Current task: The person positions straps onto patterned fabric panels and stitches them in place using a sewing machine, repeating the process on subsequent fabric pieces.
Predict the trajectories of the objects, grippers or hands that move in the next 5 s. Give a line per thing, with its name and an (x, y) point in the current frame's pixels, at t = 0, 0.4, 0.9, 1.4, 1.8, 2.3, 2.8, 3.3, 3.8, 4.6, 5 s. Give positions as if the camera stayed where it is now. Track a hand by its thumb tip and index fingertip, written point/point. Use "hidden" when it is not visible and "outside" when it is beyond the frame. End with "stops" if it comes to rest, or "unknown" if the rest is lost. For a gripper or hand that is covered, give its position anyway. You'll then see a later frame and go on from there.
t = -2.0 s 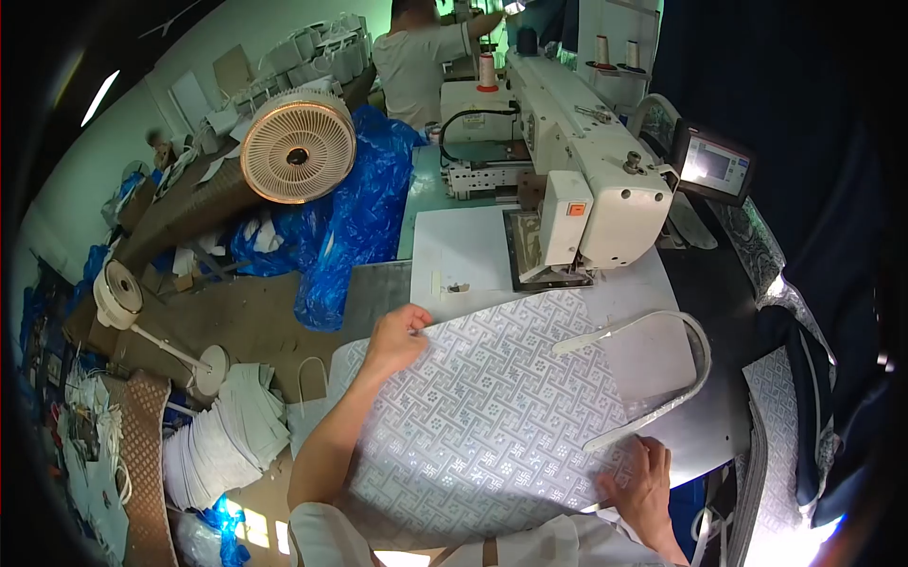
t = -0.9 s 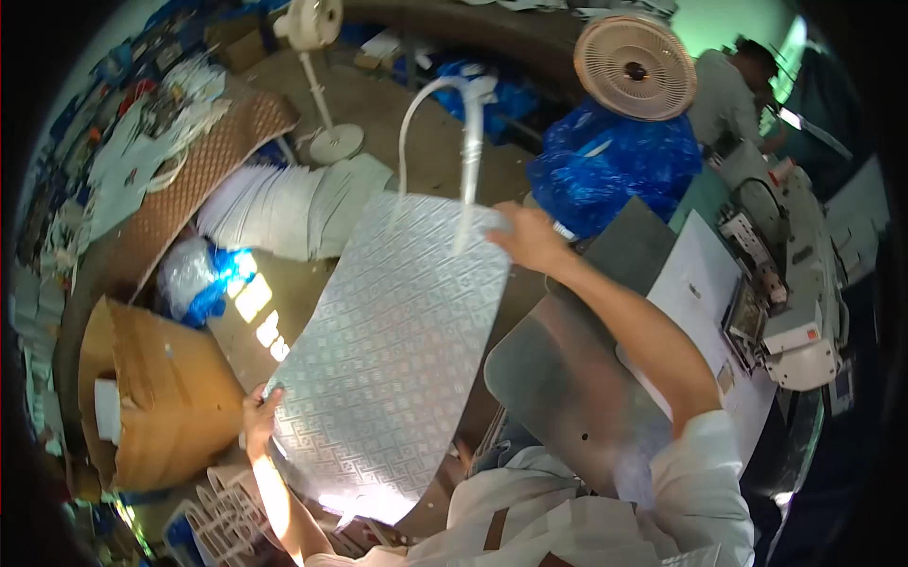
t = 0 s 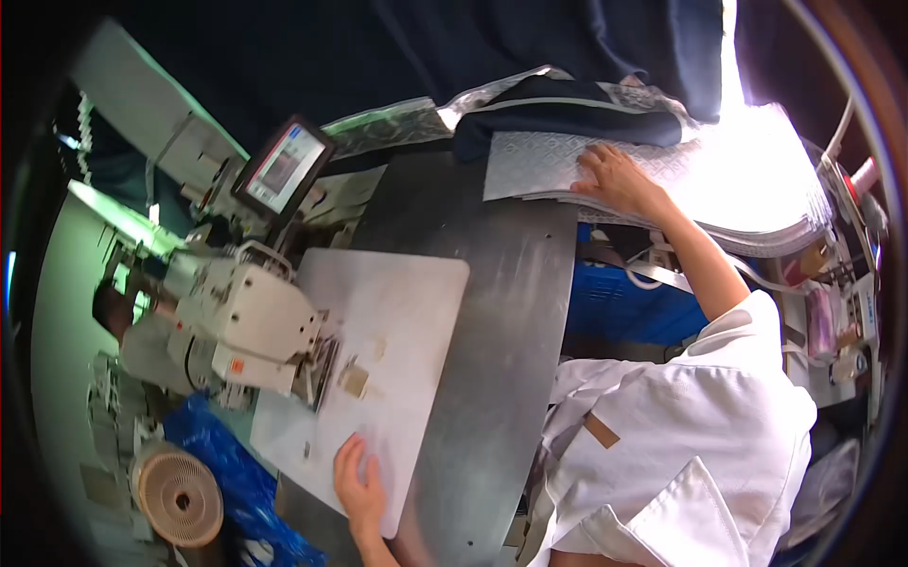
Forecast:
silver patterned fabric panel: (660, 177) (657, 170) (621, 73) (517, 368) (419, 470) (421, 463) (412, 433) (377, 443) (375, 447) (389, 449) (358, 429)
left hand: (368, 458)/(362, 443) (391, 429)/(386, 414) (392, 438)/(385, 423) (412, 559)/(414, 554) outside (348, 539)/(322, 529) (303, 474)/(293, 478) (269, 471)/(266, 471) (269, 468)/(263, 464) (271, 474)/(265, 474) (392, 396)/(369, 380)
right hand: (576, 187)/(574, 161) (593, 188)/(586, 161) (628, 63)/(617, 56) (526, 479)/(510, 475) (525, 436)/(489, 438) (427, 382)/(393, 368) (391, 341)/(365, 338) (342, 339)/(330, 346) (341, 335)/(327, 341) stops

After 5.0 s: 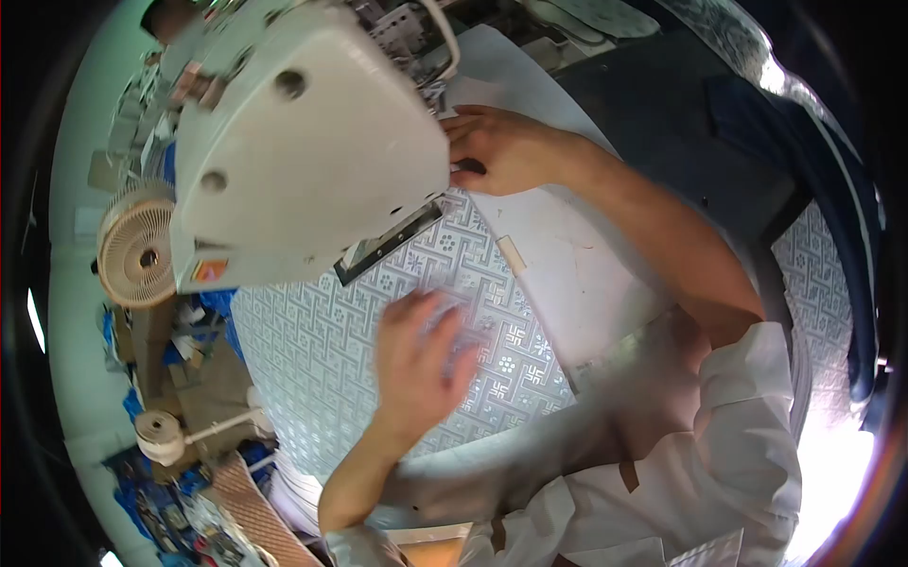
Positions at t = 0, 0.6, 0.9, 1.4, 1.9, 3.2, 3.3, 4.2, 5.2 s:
silver patterned fabric panel: (390, 333) (394, 341) (389, 335) (388, 343) (385, 308) (305, 338) (305, 338) (328, 323) (338, 314)
white handle strap: hidden hidden hidden hidden hidden (606, 230) (571, 229) (652, 93) (589, 51)
right hand: (456, 185)/(429, 168) (455, 182)/(425, 163) (461, 168)/(425, 160) (468, 151)/(428, 156) (500, 116)/(485, 114) (521, 271)/(504, 243) (505, 256)/(494, 233) (507, 146)/(481, 135) (430, 155)/(414, 146)

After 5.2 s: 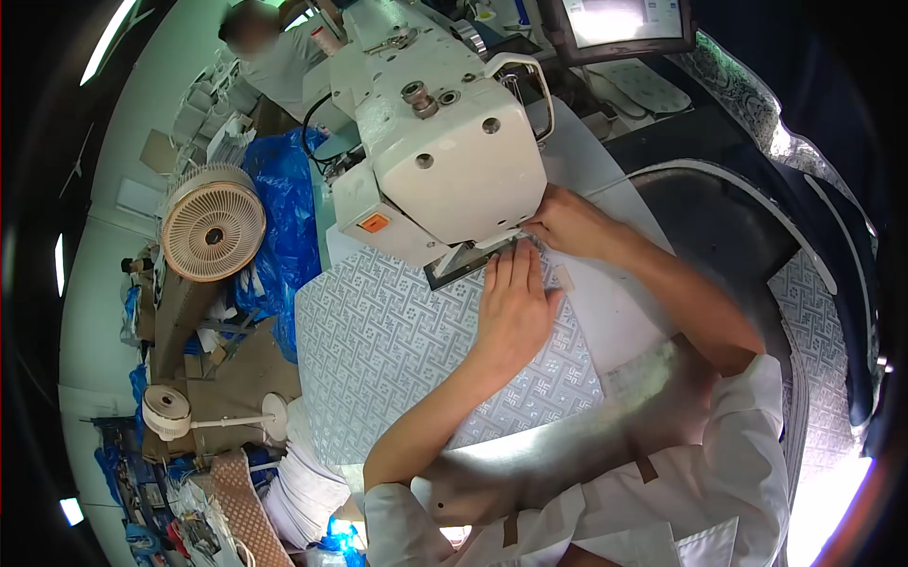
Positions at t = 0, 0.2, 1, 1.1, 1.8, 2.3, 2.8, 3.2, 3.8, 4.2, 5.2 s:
silver patterned fabric panel: (433, 354) (436, 351) (443, 347) (446, 344) (440, 351) (437, 346) (437, 349) (438, 346) (429, 350) (423, 348) (409, 352)
white handle strap: (667, 166) (671, 166) (686, 160) (687, 161) (682, 160) (672, 162) (680, 161) (677, 159) (670, 164) (670, 166) (662, 166)
left hand: (556, 291)/(530, 246) (529, 319)/(528, 282) (509, 278)/(503, 244) (505, 277)/(501, 242) (476, 258)/(473, 248) (481, 269)/(480, 250) (481, 269)/(482, 251) (481, 266)/(481, 252) (484, 271)/(479, 253) (482, 272)/(477, 252) (484, 284)/(479, 277)
right hand: (527, 231)/(514, 221) (526, 228)/(522, 225) (536, 224)/(529, 220) (534, 227)/(526, 222) (519, 227)/(512, 205) (538, 216)/(525, 215) (547, 226)/(535, 225) (554, 226)/(534, 222) stops

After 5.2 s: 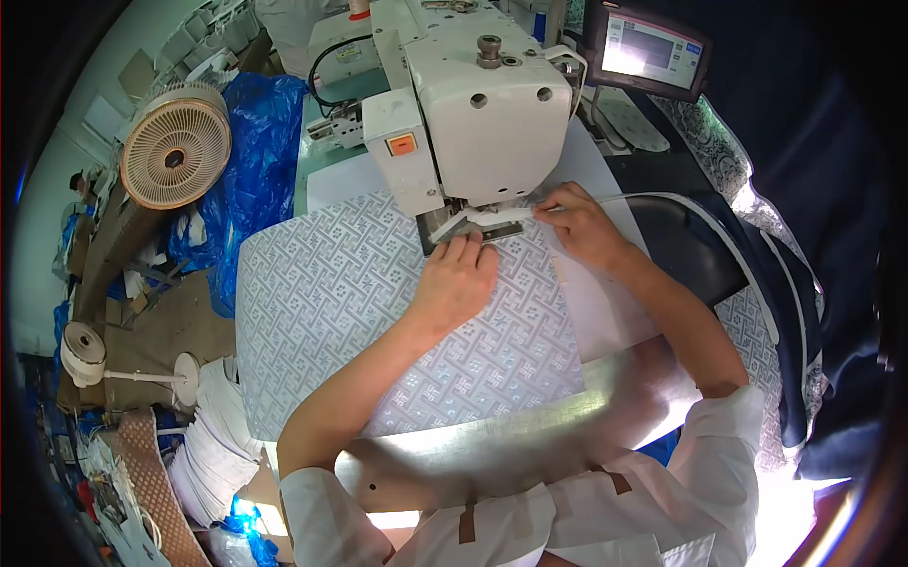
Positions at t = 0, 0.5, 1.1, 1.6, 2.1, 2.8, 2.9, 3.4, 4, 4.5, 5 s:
silver patterned fabric panel: (397, 319) (416, 322) (407, 317) (405, 334) (421, 379) (428, 395) (430, 407) (381, 406) (394, 380) (402, 371) (381, 362)
white handle strap: (672, 197) (679, 199) (672, 197) (695, 218) (714, 275) (725, 259) (732, 254) (721, 271) (712, 242) (721, 272) (712, 248)
left hand: (484, 262)/(482, 254) (492, 256)/(488, 246) (384, 228)/(373, 202) (381, 257)/(371, 215) (372, 298)/(354, 249) (292, 343)/(276, 297) (270, 370)/(257, 329) (221, 333)/(212, 305) (354, 301)/(395, 289) (359, 266)/(385, 257) (335, 252)/(345, 243)
right hand: (558, 219)/(535, 214) (556, 223)/(539, 216) (564, 224)/(545, 208) (549, 224)/(545, 219) (584, 311)/(586, 302) (565, 273)/(558, 254) (588, 274)/(582, 257) (542, 293)/(520, 282) (582, 270)/(549, 267) (581, 262)/(569, 257) (580, 326)/(571, 310)

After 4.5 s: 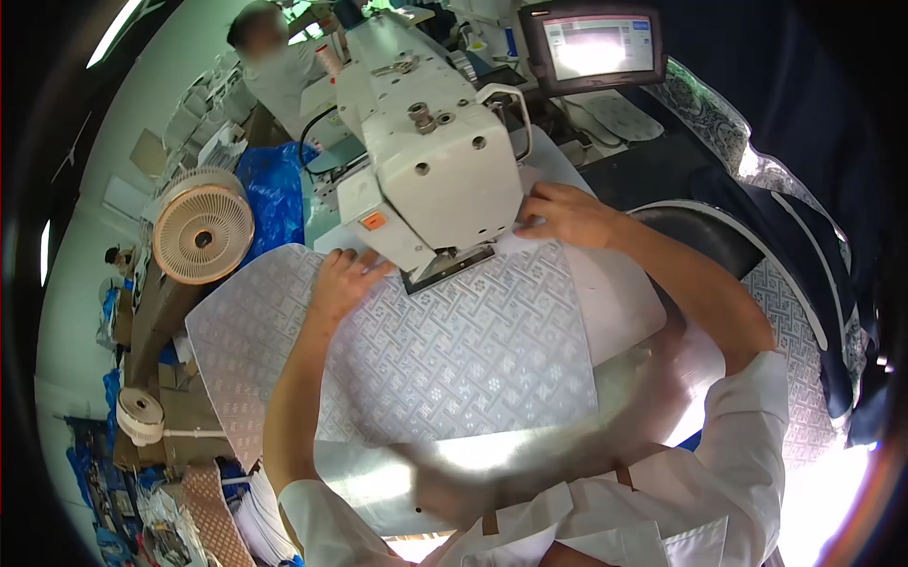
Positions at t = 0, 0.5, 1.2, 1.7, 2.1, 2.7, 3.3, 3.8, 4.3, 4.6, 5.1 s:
silver patterned fabric panel: (411, 347) (396, 345) (384, 360) (415, 369) (421, 371) (413, 366) (392, 356) (420, 364) (451, 358) (447, 356) (443, 356)
white handle strap: (681, 204) (661, 178) stops
left hand: (369, 274)/(387, 263) (350, 267)/(357, 260) (330, 260)/(333, 244) (456, 393)/(463, 363) (455, 395)/(466, 371) (454, 389)/(463, 370) (447, 386)/(458, 367) stops
right hand: (538, 230)/(526, 228) (546, 280)/(536, 269) (539, 370)/(517, 349) (537, 370)/(520, 348) (536, 375)/(524, 351) (539, 374)/(526, 349) (568, 351)/(551, 341) (579, 336)/(568, 339) (585, 344)/(572, 347) stops

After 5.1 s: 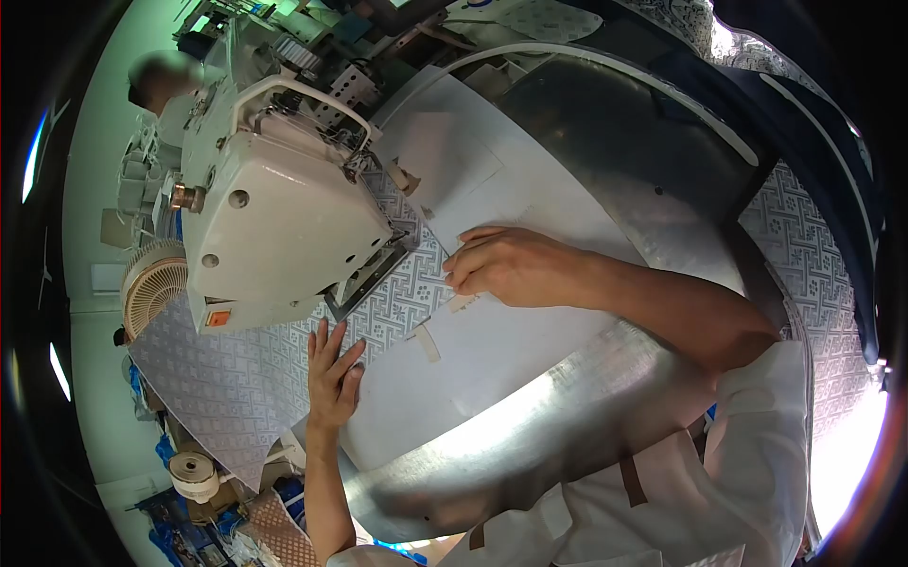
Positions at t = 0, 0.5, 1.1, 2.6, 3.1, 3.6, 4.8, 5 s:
silver patterned fabric panel: (284, 352) (278, 347) (278, 347) (265, 338) (256, 353) (256, 353) (249, 351) (243, 350)
white handle strap: (553, 48) (553, 48) (553, 48) (517, 49) (480, 85) (494, 100) (496, 62) (486, 65)
left hand: (354, 366)/(362, 341) (351, 365)/(360, 341) (356, 366)/(362, 343) (354, 364)/(355, 339) (378, 374)/(375, 347) (435, 359)/(433, 339) (441, 272)/(400, 240) (449, 279)/(401, 248)

